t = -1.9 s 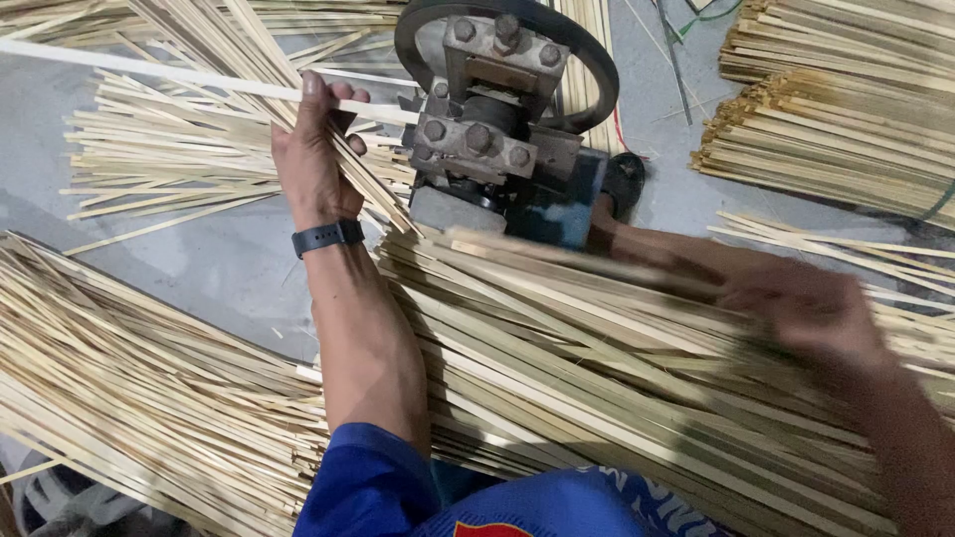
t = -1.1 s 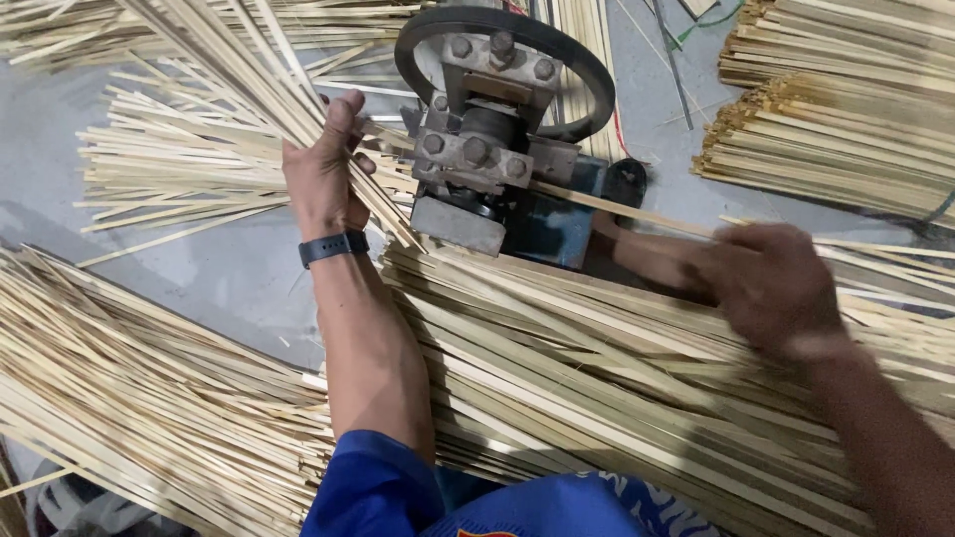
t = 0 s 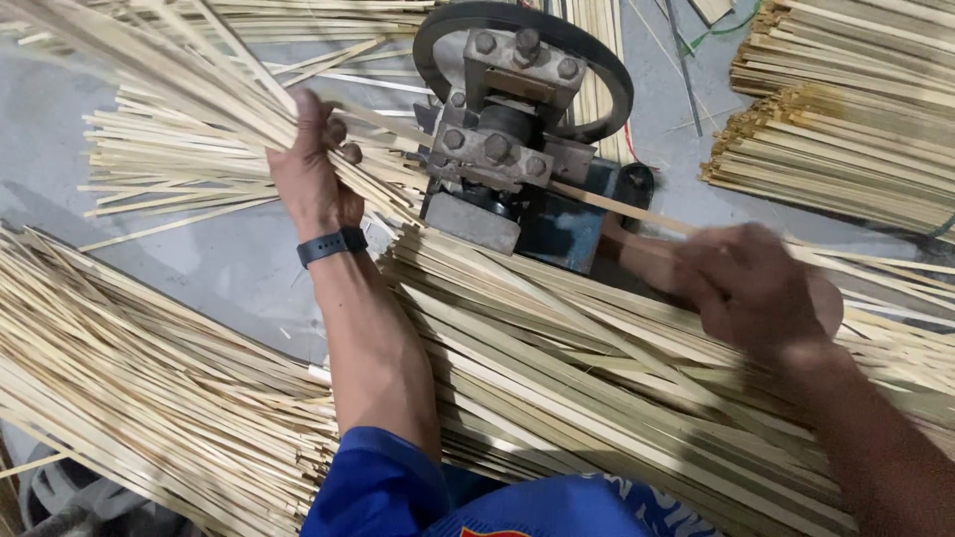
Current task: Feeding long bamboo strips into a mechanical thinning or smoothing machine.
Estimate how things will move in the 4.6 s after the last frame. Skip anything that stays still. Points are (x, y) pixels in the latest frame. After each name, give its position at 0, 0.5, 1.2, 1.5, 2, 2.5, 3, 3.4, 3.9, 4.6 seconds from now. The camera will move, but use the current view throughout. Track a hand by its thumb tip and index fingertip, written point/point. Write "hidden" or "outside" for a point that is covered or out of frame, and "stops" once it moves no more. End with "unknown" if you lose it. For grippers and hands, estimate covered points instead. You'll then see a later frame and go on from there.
thick bundle of bamboo strips: (231, 90) (285, 79) (244, 77) (295, 72) (246, 79) (269, 87) (291, 81) (290, 84) (209, 98) (300, 78)
bamboo strip: (612, 206) (249, 67) hidden hidden hidden hidden hidden hidden hidden hidden
bamboo strip: hidden (692, 283) (636, 205) (331, 86) hidden hidden hidden hidden hidden hidden
bamboo strip: hidden hidden hidden hidden (684, 290) (721, 244) (425, 139) (228, 64) hidden hidden
bamboo strip: hidden hidden hidden hidden hidden hidden hidden (717, 268) (631, 210) (228, 71)
left hand: (298, 92)/(308, 105) (341, 78)/(352, 84) (326, 88)/(326, 87) (350, 80)/(360, 84) (288, 85)/(308, 100) (346, 99)/(327, 91) (356, 93)/(343, 84) (343, 90)/(351, 90) (279, 100)/(285, 104) (347, 78)/(355, 80)
right hand: (679, 275)/(680, 257) (765, 315)/(760, 280) (668, 301)/(667, 285) (695, 304)/(694, 305) (792, 318)/(788, 301) (886, 298)/(871, 314) (684, 301)/(687, 289) (781, 318)/(778, 281) (696, 265)/(699, 244) (655, 365)/(652, 355)

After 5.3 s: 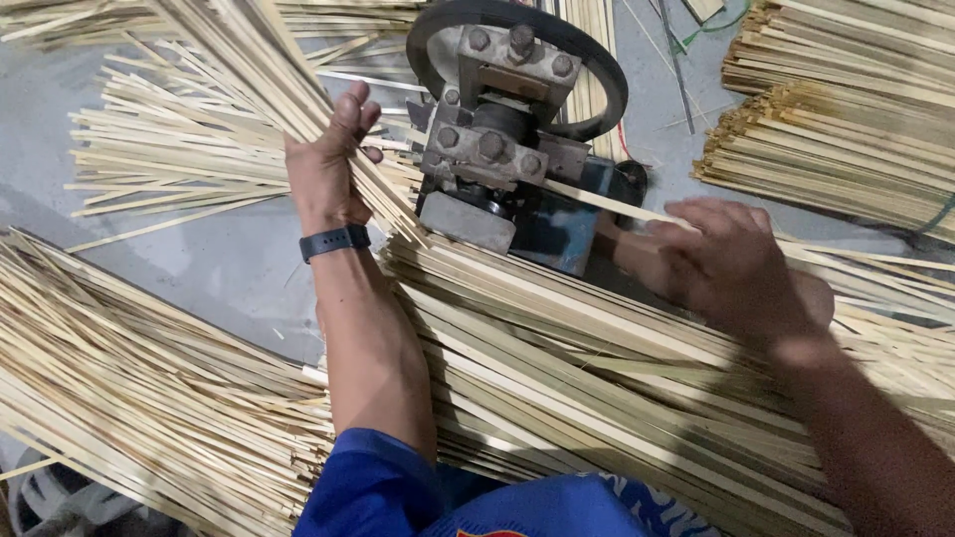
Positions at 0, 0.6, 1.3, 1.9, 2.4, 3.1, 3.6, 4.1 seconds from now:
thick bundle of bamboo strips: (276, 87) (303, 91) (232, 90) (263, 84) (275, 84) (282, 84) (228, 87) (270, 88)
bamboo strip: (634, 212) (303, 85) hidden hidden hidden hidden hidden hidden
bamboo strip: hidden hidden hidden (750, 252) (566, 192) (236, 65) hidden hidden
left hand: (343, 96)/(325, 90) (342, 78)/(352, 81) (281, 87)/(294, 94) (335, 92)/(313, 84) (344, 97)/(319, 81) (352, 94)/(338, 84) (285, 90)/(300, 98) (351, 97)/(316, 87)
right hand: (652, 248)/(654, 230) (685, 316)/(682, 308) (696, 346)/(698, 325) (833, 285)/(827, 291) (672, 294)/(687, 251) (702, 374)/(704, 369) unknown

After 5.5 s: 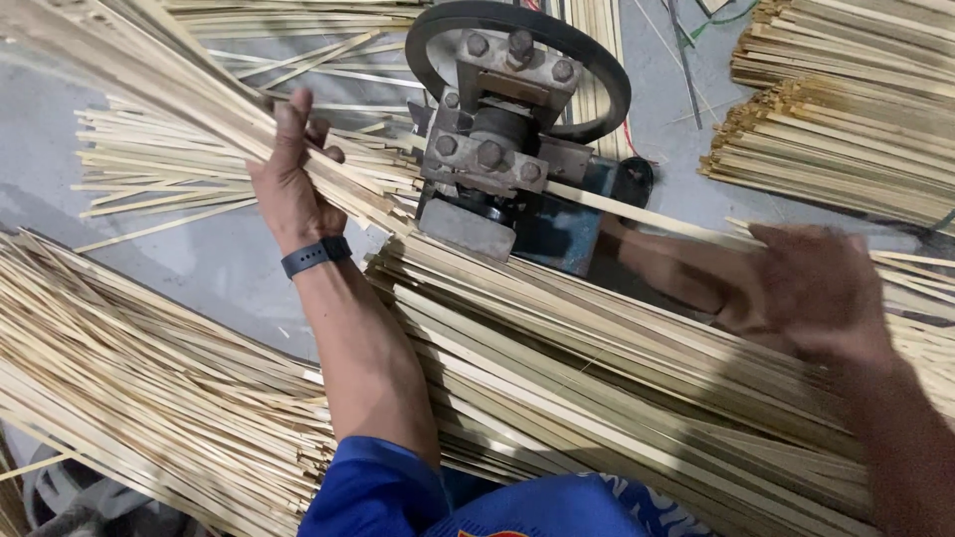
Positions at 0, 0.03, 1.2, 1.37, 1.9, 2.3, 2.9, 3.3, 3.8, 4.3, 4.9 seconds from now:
thick bundle of bamboo strips: (201, 97) (201, 93) (185, 92) (197, 94) (272, 84) (274, 80) (243, 95) (271, 85) (284, 85) (175, 99) (277, 85)
bamboo strip: (657, 221) (626, 212) hidden hidden hidden hidden hidden hidden hidden hidden hidden
bamboo strip: hidden hidden (728, 289) (755, 235) (415, 137) (237, 61) hidden hidden hidden hidden hidden
bamboo strip: hidden hidden hidden hidden hidden (691, 288) (737, 246) (551, 188) (239, 65) hidden hidden
bamboo strip: hidden hidden hidden hidden hidden hidden hidden hidden hidden (738, 251) (377, 125)
left hand: (281, 102)/(279, 101) (288, 100)/(278, 97) (251, 99)/(264, 99) (291, 101)/(288, 100) (339, 91)/(343, 83) (330, 84)/(343, 79) (323, 101)/(314, 99) (352, 99)/(336, 88) (349, 92)/(349, 93) (264, 107)/(275, 110) (347, 100)/(353, 93)
right hand: (740, 274)/(748, 255) (723, 274)/(731, 253) (856, 295)/(846, 298) (868, 276)/(861, 284) (691, 299)/(697, 291) (771, 309)/(765, 297) (841, 278)/(840, 276) (691, 297)/(693, 273) (758, 334)/(746, 322) (840, 280)/(839, 296) (689, 325)/(694, 318)

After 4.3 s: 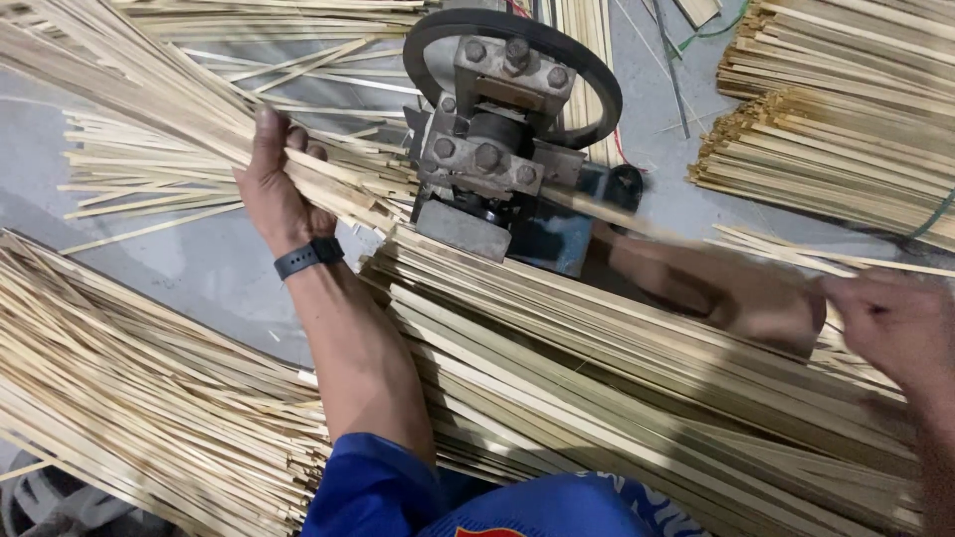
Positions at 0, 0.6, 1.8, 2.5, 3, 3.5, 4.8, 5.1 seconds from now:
thick bundle of bamboo strips: (179, 101) (280, 88) (286, 85) (261, 87) (250, 87) (253, 76) (325, 170) outside
bamboo strip: (731, 254) (378, 129) hidden hidden hidden hidden hidden hidden
bamboo strip: hidden hidden hidden (714, 324) (712, 294) (709, 263) hidden hidden
left hand: (267, 110)/(276, 113) (348, 103)/(354, 97) (361, 106)/(341, 92) (312, 95)/(322, 102) (336, 117)/(312, 104) (341, 124)/(305, 101) (398, 46)/(383, 7) (752, 174)/(789, 100)
right hand: (831, 282)/(830, 298) (684, 327)/(689, 319) (685, 303)/(696, 288) (871, 366)/(882, 375) unknown

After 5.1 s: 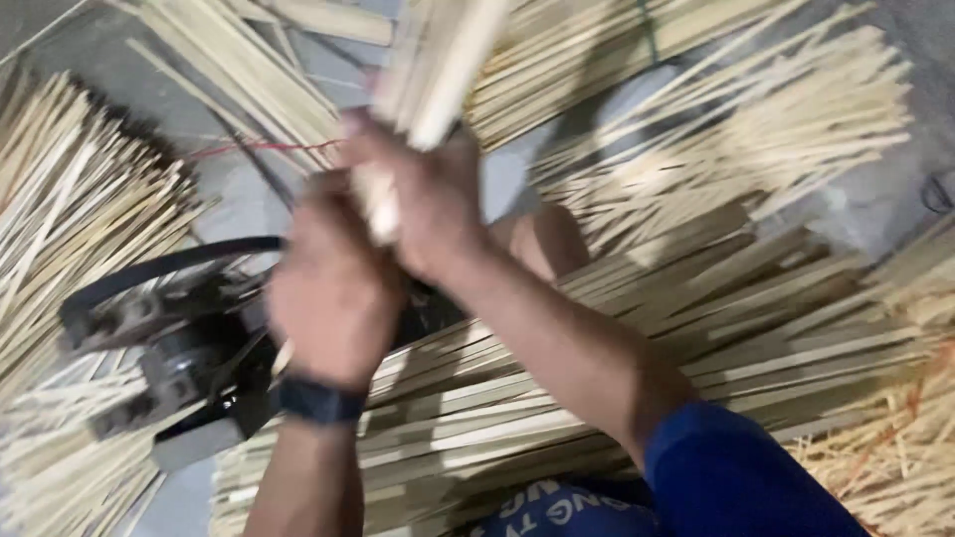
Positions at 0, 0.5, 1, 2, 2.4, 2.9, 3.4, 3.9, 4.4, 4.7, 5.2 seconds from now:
thick bundle of bamboo strips: (433, 75) (724, 95) hidden hidden hidden hidden hidden hidden hidden hidden hidden
thin bundle of bamboo strips: hidden hidden hidden hidden hidden hidden hidden hidden hidden outside (3, 411)
bamboo strip: hidden hidden hidden (469, 271) (376, 289) (103, 371) outside (2, 387) outside hidden hidden
bamboo strip: hidden hidden hidden hidden hidden (456, 306) (462, 257) (168, 352) outside hidden hidden
bamboo strip: hidden hidden hidden hidden hidden hidden hidden hidden hidden (501, 259) (441, 268)
left hand: (384, 238)/(343, 184) (462, 424)/(410, 368) (449, 416)/(423, 410) (196, 471)/(193, 468) (93, 378)/(114, 369) (76, 366)/(98, 343) (30, 412)/(56, 385) (68, 365)/(105, 354) (49, 374)/(90, 356) (1, 420)/(54, 387) (55, 383)/(103, 375)
right hand: (359, 142)/(364, 110) (674, 86)/(684, 100) (439, 306)/(441, 292) (508, 255)/(517, 256) (408, 298)/(400, 283) (455, 314)/(458, 309) (481, 252)/(483, 247) (432, 328)/(428, 314) (491, 287)/(489, 278) (536, 247)/(542, 240) (464, 273)/(461, 253)

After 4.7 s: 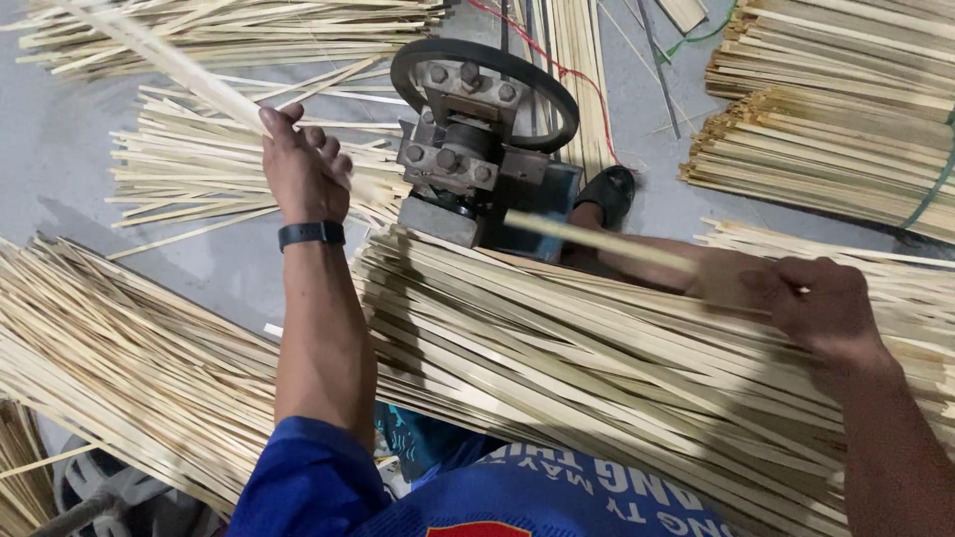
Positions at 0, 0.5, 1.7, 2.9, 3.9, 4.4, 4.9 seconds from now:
thin bundle of bamboo strips: (224, 97) (269, 103) (191, 101) (209, 102) (197, 98) (290, 100) (263, 94)
bamboo strip: (701, 268) (666, 241) hidden hidden hidden hidden hidden
bamboo strip: hidden hidden hidden hidden (721, 264) (562, 203) (218, 90)
left hand: (260, 109)/(300, 111) (323, 110)/(339, 129) (233, 108)/(274, 106) (250, 102)/(290, 116) (232, 108)/(269, 112) (334, 108)/(354, 125) (289, 97)/(318, 110)
right hand: (752, 281)/(756, 279) (688, 260)/(696, 240) (699, 261)/(702, 250) (686, 249)/(681, 237) (831, 296)/(835, 299) (667, 277)/(671, 270) (748, 293)/(742, 282)

